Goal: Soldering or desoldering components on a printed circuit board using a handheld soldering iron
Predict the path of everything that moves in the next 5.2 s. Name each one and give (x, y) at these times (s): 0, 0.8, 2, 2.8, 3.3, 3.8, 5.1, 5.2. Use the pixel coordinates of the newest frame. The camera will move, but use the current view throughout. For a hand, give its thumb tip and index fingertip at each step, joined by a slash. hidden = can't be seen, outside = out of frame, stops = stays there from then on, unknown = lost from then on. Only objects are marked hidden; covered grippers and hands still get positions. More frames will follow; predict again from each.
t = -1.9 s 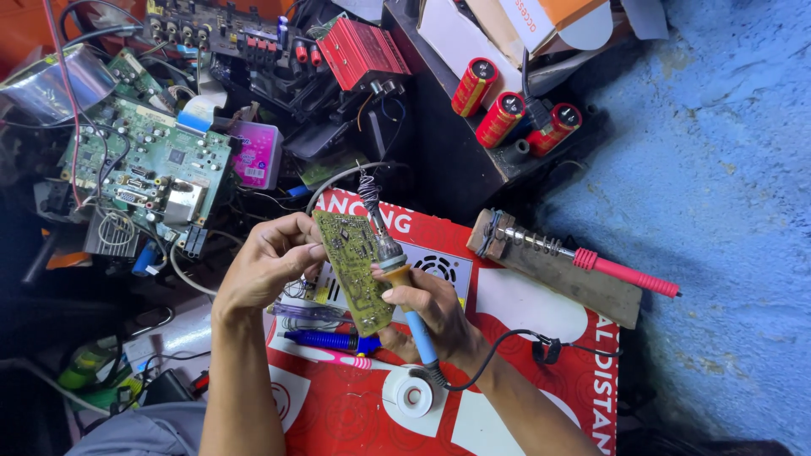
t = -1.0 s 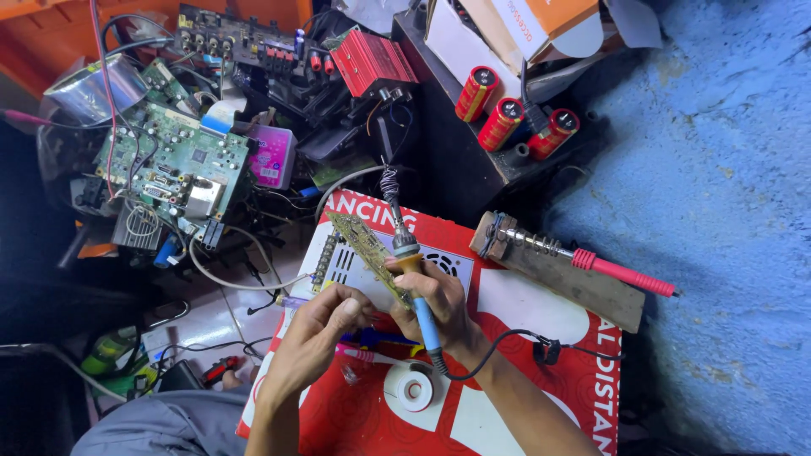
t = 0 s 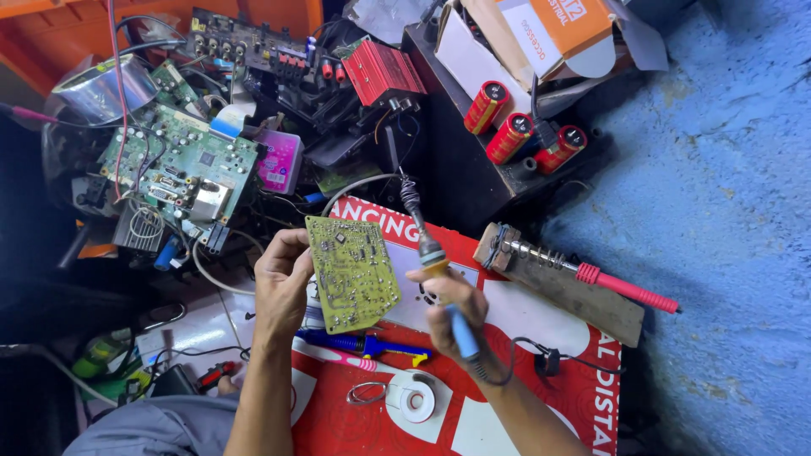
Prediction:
blue-handled soldering iron: (437, 270) (446, 274) (437, 275) (438, 287) (435, 286) (426, 293) (417, 303) (418, 303)
right hand: (432, 310)/(424, 290) (443, 285)/(455, 272) (438, 292)/(449, 277) (448, 293)/(451, 284) (444, 292)/(446, 283) (427, 301)/(441, 291) (416, 314)/(424, 305) (416, 314)/(424, 305)

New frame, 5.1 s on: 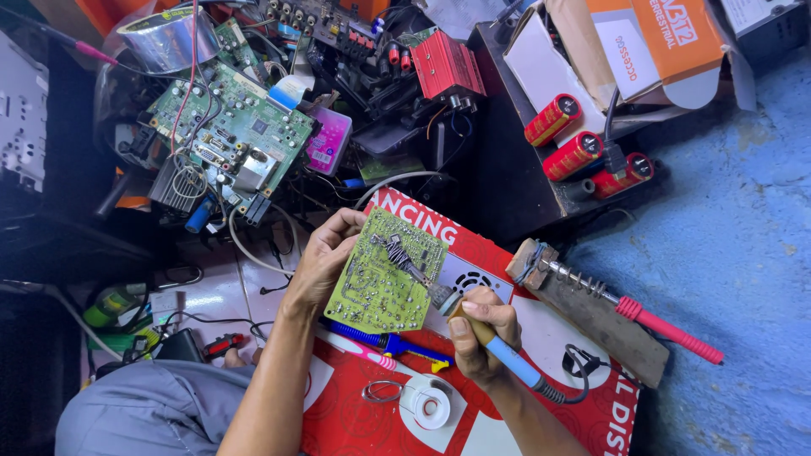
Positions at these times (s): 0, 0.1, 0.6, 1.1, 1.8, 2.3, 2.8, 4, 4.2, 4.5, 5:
right hand: (459, 323)/(468, 315) (459, 323)/(468, 315) (462, 321)/(469, 313) (471, 309)/(476, 307) (454, 329)/(461, 322) (457, 326)/(464, 319) (463, 325)/(470, 318) (457, 332)/(466, 327) (455, 332)/(462, 327) (460, 330)/(468, 322) (465, 324)/(472, 317)

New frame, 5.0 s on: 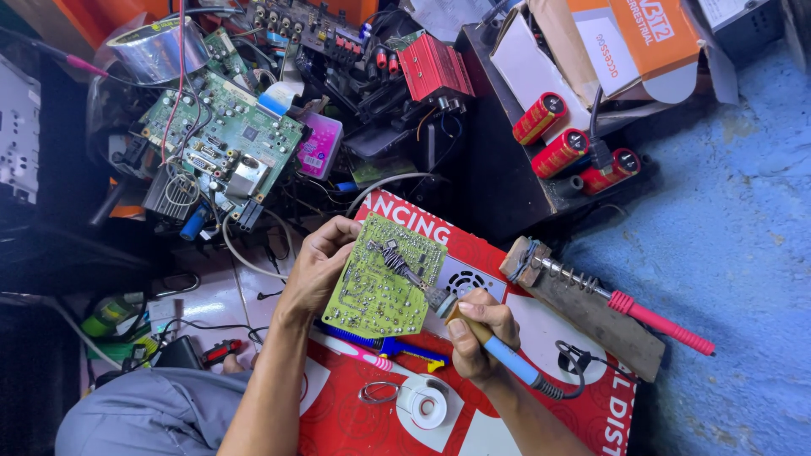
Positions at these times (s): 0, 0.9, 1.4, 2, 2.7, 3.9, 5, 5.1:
yellow-green circuit board: (384, 277) (386, 276) (400, 275) (411, 276) (414, 282) (423, 317) stops
blue-handled soldering iron: (457, 313) (464, 298) (473, 292) (497, 286) (458, 286) (470, 300) stops
left hand: (364, 239)/(364, 240) (349, 244)/(368, 238) (368, 253)/(377, 231) (373, 253)/(383, 232) (340, 236)/(358, 224) (390, 397)/(387, 395) (359, 381)/(362, 372) (360, 383)/(361, 373)
right hand: (458, 323)/(464, 316) (468, 296)/(470, 297) (474, 288)/(476, 289) (499, 288)/(498, 278) (436, 313)/(455, 276) (458, 316)/(471, 281) stops

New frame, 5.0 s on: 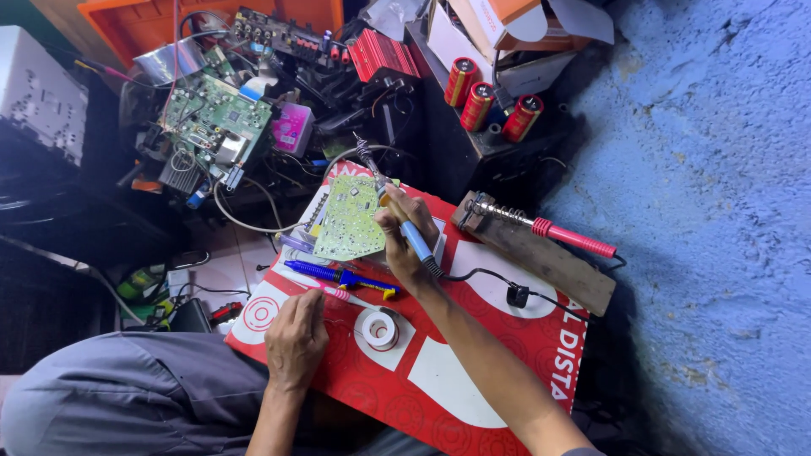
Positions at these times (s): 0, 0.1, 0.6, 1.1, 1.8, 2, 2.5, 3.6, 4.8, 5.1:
yellow-green circuit board: (352, 218) (350, 218) (354, 209) (356, 210) (347, 208) (347, 209) (338, 200) (346, 205) (350, 208) (352, 208)
blue-handled soldering iron: (392, 205) (391, 206) (396, 202) (399, 202) (389, 200) (392, 202) (380, 194) (401, 194) (390, 174) (397, 173)
left hand: (318, 301)/(319, 292) (318, 302)/(318, 293) (327, 294)/(322, 286) (321, 288)/(321, 285) (323, 295)/(320, 290) (323, 294)/(320, 291) (318, 295)/(317, 286) (318, 153)/(323, 146) (332, 169)/(336, 171) (333, 170)/(336, 175)
right hand: (382, 217)/(391, 187) (380, 218)/(389, 189) (383, 214)/(392, 186) (391, 213)/(401, 187) (384, 210)/(392, 186) (386, 213)/(393, 187) (376, 208)/(382, 184) (395, 204)/(408, 182) (385, 187)/(391, 165) (394, 183)/(402, 162)

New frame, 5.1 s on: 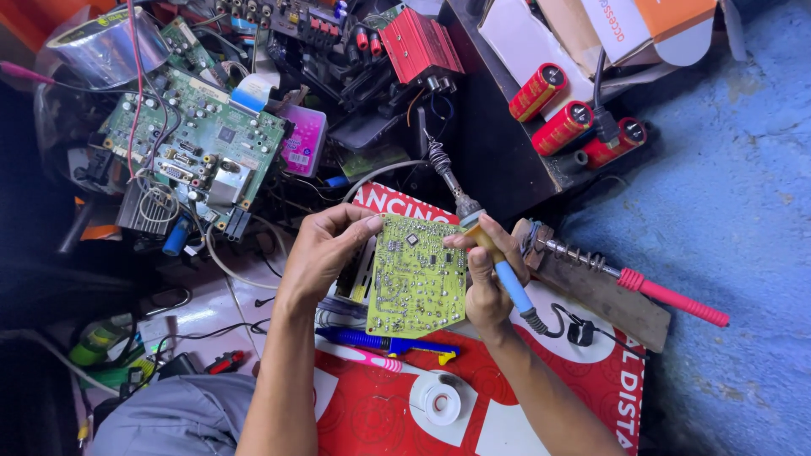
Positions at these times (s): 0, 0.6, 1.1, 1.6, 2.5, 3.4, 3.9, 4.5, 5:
yellow-green circuit board: (417, 275) (414, 274) (412, 273) (405, 256) (406, 252) (401, 238) (415, 226) (393, 187) (393, 185)
blue-handled soldering iron: (479, 232) (488, 234) (501, 223) (488, 215) (483, 218) (498, 221) (508, 222) (499, 217) (496, 217)
left hand: (383, 220)/(383, 223) (381, 219)/(379, 221) (383, 221)/(380, 225) (366, 204)/(363, 208) (362, 205)/(354, 197) (363, 222)/(368, 200) (367, 211)/(367, 203) (351, 205)/(351, 205) (351, 203)/(351, 204)
right hand: (478, 248)/(482, 215) (484, 254)/(492, 221) (490, 244)/(495, 221) (469, 235)/(477, 209) (463, 243)/(472, 217) (456, 244)/(495, 217) (467, 249)/(508, 223) (465, 248)/(495, 217) (465, 248)/(493, 217)

